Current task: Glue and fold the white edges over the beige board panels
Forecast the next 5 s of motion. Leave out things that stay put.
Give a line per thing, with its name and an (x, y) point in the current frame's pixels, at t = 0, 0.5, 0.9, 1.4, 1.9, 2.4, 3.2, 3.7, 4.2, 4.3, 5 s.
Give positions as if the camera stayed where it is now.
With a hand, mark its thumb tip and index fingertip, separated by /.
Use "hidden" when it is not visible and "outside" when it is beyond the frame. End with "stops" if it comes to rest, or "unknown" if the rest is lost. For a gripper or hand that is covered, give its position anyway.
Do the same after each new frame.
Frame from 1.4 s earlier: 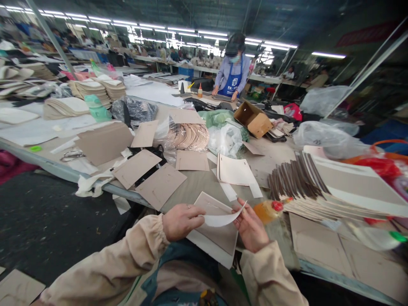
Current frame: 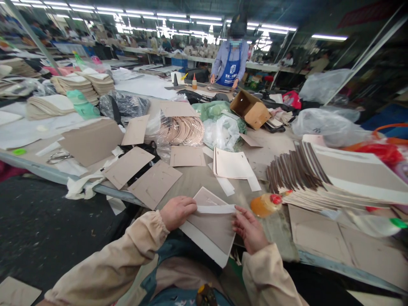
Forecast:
right hand: (237, 212)/(237, 207) (236, 212)/(235, 207) (235, 215)/(233, 211) (235, 219)/(233, 214) (235, 222)/(232, 218) (235, 223)/(232, 219) stops

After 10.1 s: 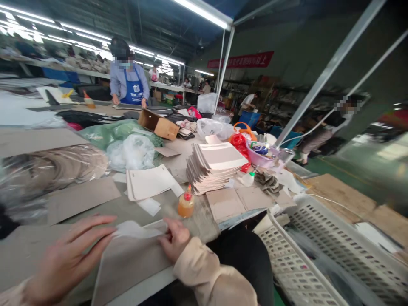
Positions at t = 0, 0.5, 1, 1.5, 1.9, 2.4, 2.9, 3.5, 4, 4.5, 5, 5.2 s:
beige board panel with white edges: (135, 262) (138, 267) (132, 272) (130, 273) (130, 273) (130, 273) (130, 273) (130, 273) (130, 273) (130, 273) (133, 270) (133, 270)
white strip: (139, 229) (144, 214) (141, 223) (125, 228) (122, 233) (132, 226) (127, 231) (128, 230) (135, 237) (140, 236) stops
right hand: (164, 239)/(165, 218) (167, 236)/(169, 221) (159, 243)/(161, 222) (165, 229)/(164, 224) (155, 236)/(154, 234) (147, 244)/(151, 234) (141, 247)/(143, 247) (153, 242)/(158, 240) (163, 231)/(169, 228) (166, 225)/(170, 223) stops

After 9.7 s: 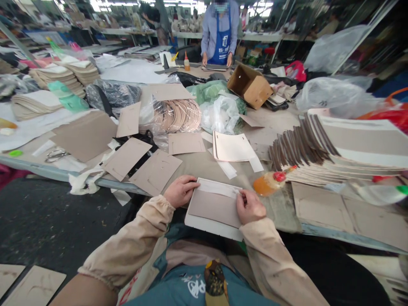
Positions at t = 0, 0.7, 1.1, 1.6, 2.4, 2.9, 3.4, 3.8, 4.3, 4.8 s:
beige board panel with white edges: (215, 208) (216, 209) (215, 208) (218, 211) (222, 213) (223, 215) (224, 217) (223, 217) (221, 219) (221, 221)
white strip: (218, 189) (219, 190) (218, 190) (221, 191) (223, 194) (223, 197) (222, 200) (222, 200) (220, 201) (220, 204)
left hand: (192, 188)/(201, 186) (193, 188)/(201, 185) (199, 184)/(196, 174) (208, 185)/(203, 184) (203, 190)/(201, 187) (203, 191)/(204, 190) (205, 194)/(200, 194) (204, 194)/(200, 194) (203, 194)/(200, 196) (203, 201)/(201, 201)
right hand: (239, 196)/(240, 192) (240, 195)/(239, 192) (239, 195)/(239, 192) (241, 196)/(239, 192) (251, 199)/(251, 190) (249, 200)/(243, 195) (247, 201)/(243, 197) (245, 202)/(242, 197) (243, 203)/(241, 196) (242, 205)/(240, 198)

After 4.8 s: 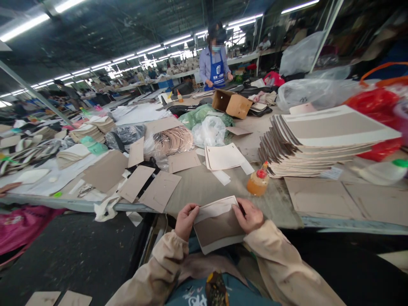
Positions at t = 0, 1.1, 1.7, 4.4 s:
beige board panel with white edges: (218, 224) (222, 223) (221, 222) (217, 242)
left hand: (199, 207)/(199, 209) (200, 199)/(200, 202) (198, 203)/(202, 201) (181, 209)/(186, 209)
right hand: (235, 206)/(233, 200) (239, 202)/(236, 197) (241, 201)/(239, 203) (253, 216)/(249, 221)

